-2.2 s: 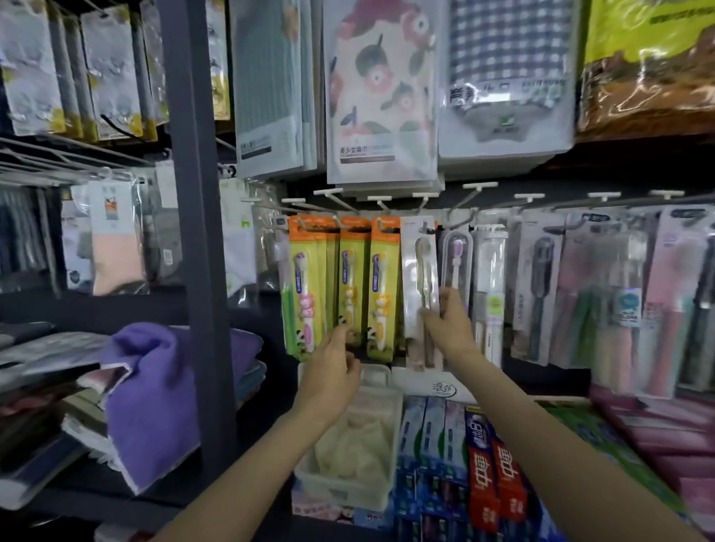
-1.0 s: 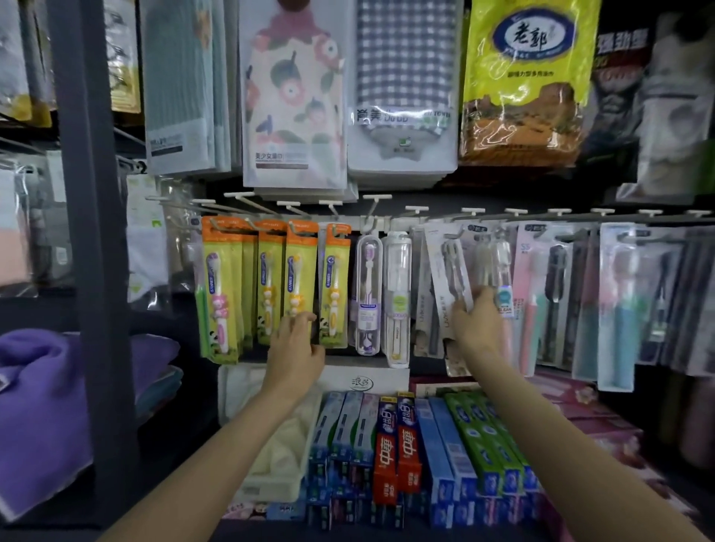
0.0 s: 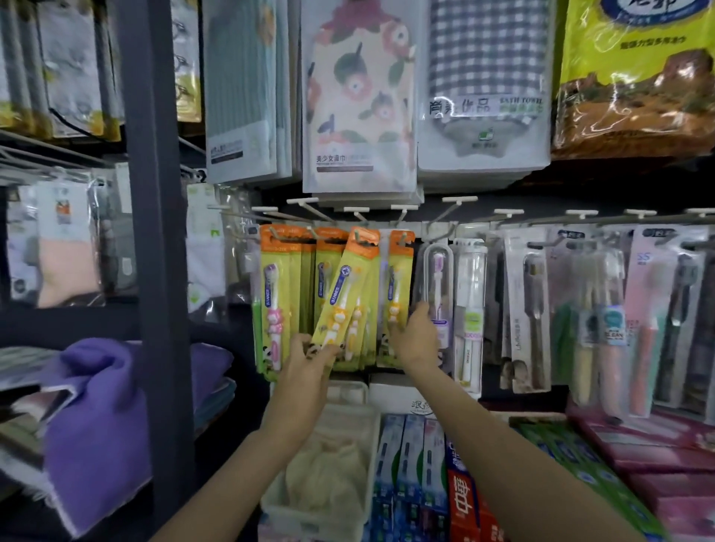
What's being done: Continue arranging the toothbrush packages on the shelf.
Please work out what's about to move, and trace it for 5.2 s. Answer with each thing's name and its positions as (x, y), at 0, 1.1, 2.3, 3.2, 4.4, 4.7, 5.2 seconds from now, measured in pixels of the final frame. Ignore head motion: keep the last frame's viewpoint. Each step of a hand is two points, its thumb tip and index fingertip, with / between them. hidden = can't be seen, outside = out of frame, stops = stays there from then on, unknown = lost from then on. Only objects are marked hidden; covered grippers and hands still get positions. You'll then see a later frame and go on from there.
yellow kids' toothbrush pack, orange brush: (397, 296) (387, 302) (350, 293) (349, 297) (346, 294) (347, 292) (355, 299)
yellow kids' toothbrush pack, orange brush: (344, 296) (364, 325) (364, 325) (364, 325) (364, 325) (364, 325) hidden
white carded grey toothbrush pack: hidden (396, 271) (394, 296) (436, 291) (528, 309) stops
white carded blue-grey toothbrush pack: hidden hidden hidden (395, 307) (394, 294) (395, 297) (444, 291)
left hand: (316, 371)/(339, 342) (311, 383)/(329, 362) (343, 341)/(326, 333) (342, 347)/(328, 338) (341, 347)/(327, 338) (342, 348)/(330, 340) (351, 350)/(335, 339)
right hand: (393, 320)/(407, 311) (410, 315)/(399, 272) (387, 329)/(403, 313) (458, 303)/(450, 267) (387, 326)/(402, 301) (387, 327)/(403, 308) (458, 311)/(436, 251)

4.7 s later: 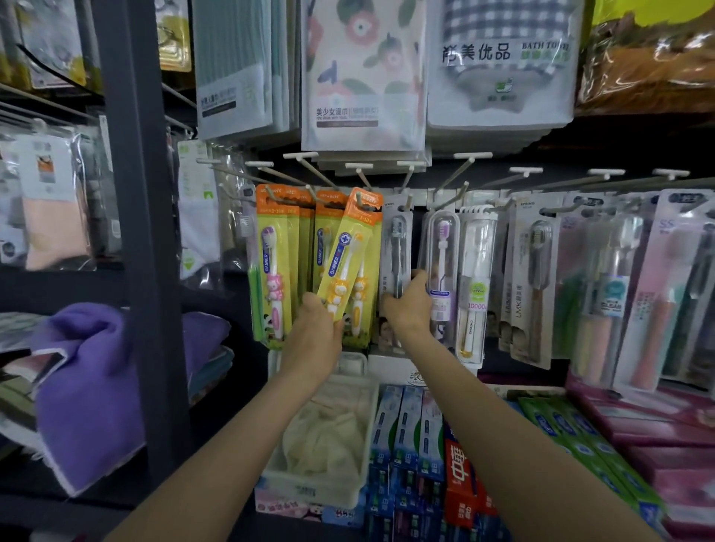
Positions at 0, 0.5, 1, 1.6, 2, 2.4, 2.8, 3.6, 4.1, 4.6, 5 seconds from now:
yellow kids' toothbrush pack, orange brush: (346, 259) (355, 267) stops
white carded blue-grey toothbrush pack: (397, 266) (448, 259) (451, 328) (564, 298) (551, 292) (567, 296) (551, 286) stops
pink toothbrush in clear tube: (610, 300) (610, 300) (610, 300) (610, 300) (610, 300) (610, 300) (628, 293) (627, 296) (618, 311) (351, 297) (326, 285)
left hand: (340, 316)/(327, 307) (349, 318)/(333, 307) (357, 322)/(339, 308) (407, 320)/(399, 283) (431, 330)/(422, 289) (408, 345)/(407, 311) (458, 348)/(453, 315) (485, 360)/(486, 328) (599, 339)/(567, 304) (365, 302)/(360, 297) (350, 291)/(331, 286)
right hand: (387, 297)/(404, 278) (462, 279)/(441, 216) (450, 358)/(446, 291) (561, 334)/(580, 261) (536, 315)/(557, 263) (551, 328)/(564, 294) (585, 345)/(593, 307) (613, 328)/(628, 304) (625, 349)/(628, 325) (439, 306)/(448, 280) (454, 290)/(466, 265)

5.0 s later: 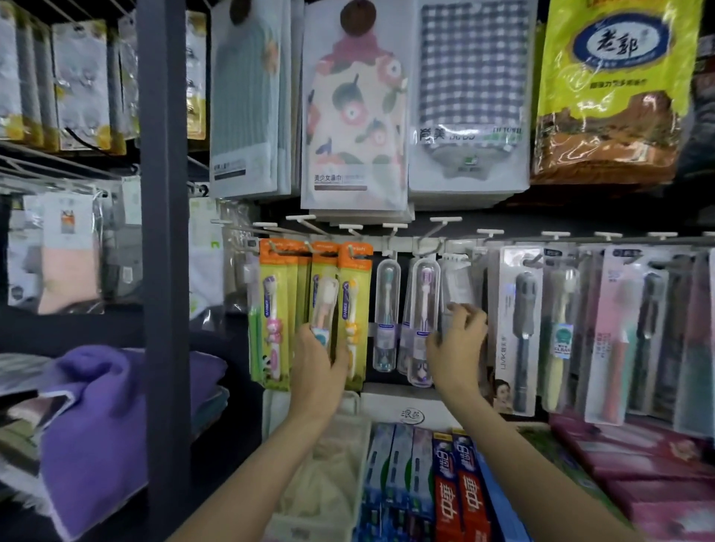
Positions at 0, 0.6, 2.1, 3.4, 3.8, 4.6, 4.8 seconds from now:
teal toothbrush in clear case: (387, 314) (385, 310) (459, 350) (427, 327) (454, 314) (408, 308) (403, 308)
left hand: (343, 335)/(325, 330) (348, 337)/(317, 321) (356, 344)/(320, 332) (349, 344)/(315, 329) (353, 346)/(318, 333) stops
right hand: (438, 332)/(448, 308) (369, 326)/(392, 316) (442, 354)/(468, 313) (414, 339)/(442, 300) (439, 335)/(467, 290) (408, 339)/(425, 287) (402, 340)/(423, 291)

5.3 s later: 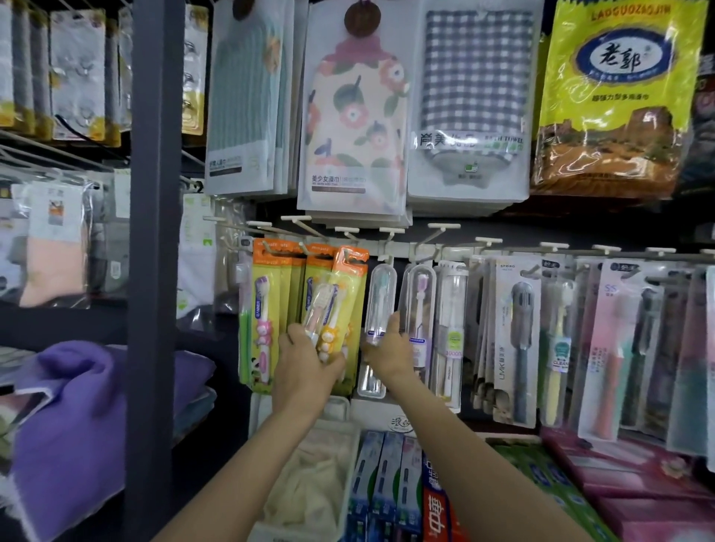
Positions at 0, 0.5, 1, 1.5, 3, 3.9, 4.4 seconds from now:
yellow kids' toothbrush pack, orange brush: (345, 311) (345, 311) (345, 311) (345, 311) (337, 295) (339, 300) (347, 314)
pink toothbrush in clear tube: (314, 325) (315, 342) (341, 360) (428, 368) (386, 313) (398, 337) (375, 435)
left hand: (341, 351)/(309, 335) (324, 350)/(312, 338) (351, 368)/(345, 346) (368, 323)/(328, 296) (333, 317)/(310, 299) (344, 321)/(314, 303) (324, 423)/(296, 399)
right hand: (368, 346)/(398, 311) (372, 322)/(363, 323) (342, 348)/(345, 348) (421, 333)/(421, 341) (383, 312)/(391, 288) (384, 336)/(389, 328) (349, 422)/(359, 412)

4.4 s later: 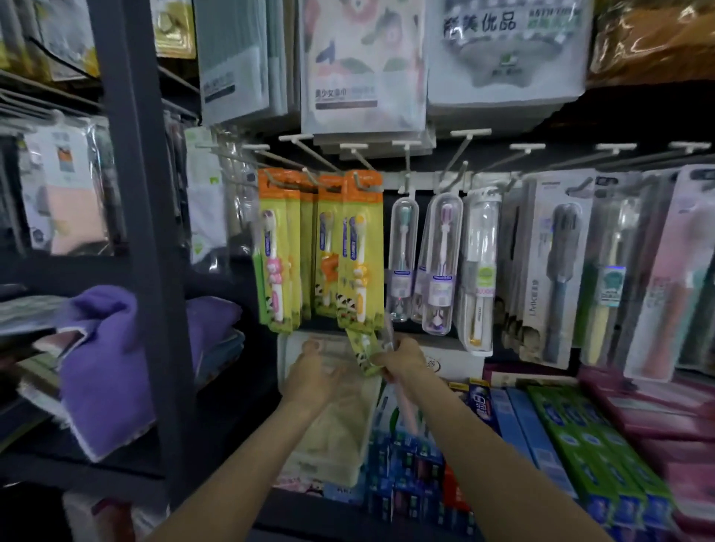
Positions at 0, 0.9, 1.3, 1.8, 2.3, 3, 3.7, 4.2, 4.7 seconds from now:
pink toothbrush in clear tube: (398, 374) (488, 427) (438, 314) (449, 274) (422, 264) (402, 261) stops
yellow kids' toothbrush pack, green brush: (363, 339) (404, 407) (317, 374) (327, 306) (338, 285) (336, 316) (302, 276) (317, 285) (320, 283)
pink and green toothbrush pack: (258, 263) (258, 263) (258, 263) (258, 263) (258, 263) (258, 263) (252, 246) (266, 247) (243, 238)
left hand: (344, 362)/(317, 339) (383, 388)/(388, 389) (314, 363)/(314, 368) (319, 289)/(321, 302) (333, 268)/(319, 285) (332, 299)/(333, 312) (242, 276)/(237, 268) (279, 263)/(242, 248) (244, 258)/(230, 250)
right hand: (371, 361)/(382, 352) (443, 410)/(441, 405) (412, 299)/(408, 295) (427, 238)/(423, 249) (415, 228)/(407, 237) (377, 267)/(379, 260) (311, 297)/(308, 250) (318, 300)/(315, 271) (322, 298)/(321, 273)

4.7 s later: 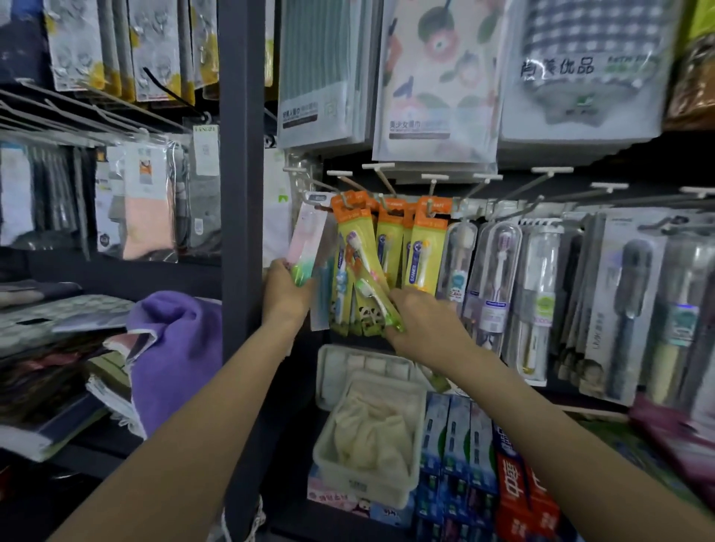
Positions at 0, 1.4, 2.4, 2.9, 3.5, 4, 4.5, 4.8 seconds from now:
yellow kids' toothbrush pack, green brush: (385, 304) (453, 318) (570, 327) outside outside (453, 321) (402, 315) (410, 316)
pink and green toothbrush pack: (305, 255) (313, 272) (456, 305) (615, 316) (625, 316) stops
pink and blue toothbrush pack: (322, 288) (322, 288) (322, 288) (322, 288) hidden hidden (321, 252) (321, 256)
left hand: (307, 274)/(293, 266) (334, 272)/(292, 269) (474, 350)/(441, 304) (662, 326)/(618, 279) (654, 343)/(611, 282) (341, 273)/(321, 241) (331, 263)/(301, 246) (317, 267)/(313, 266)
right hand: (385, 318)/(383, 293) (442, 323)/(438, 290) (552, 348)/(573, 325) outside outside (447, 333)/(440, 304) (392, 327)/(387, 294) (401, 326)/(392, 285)

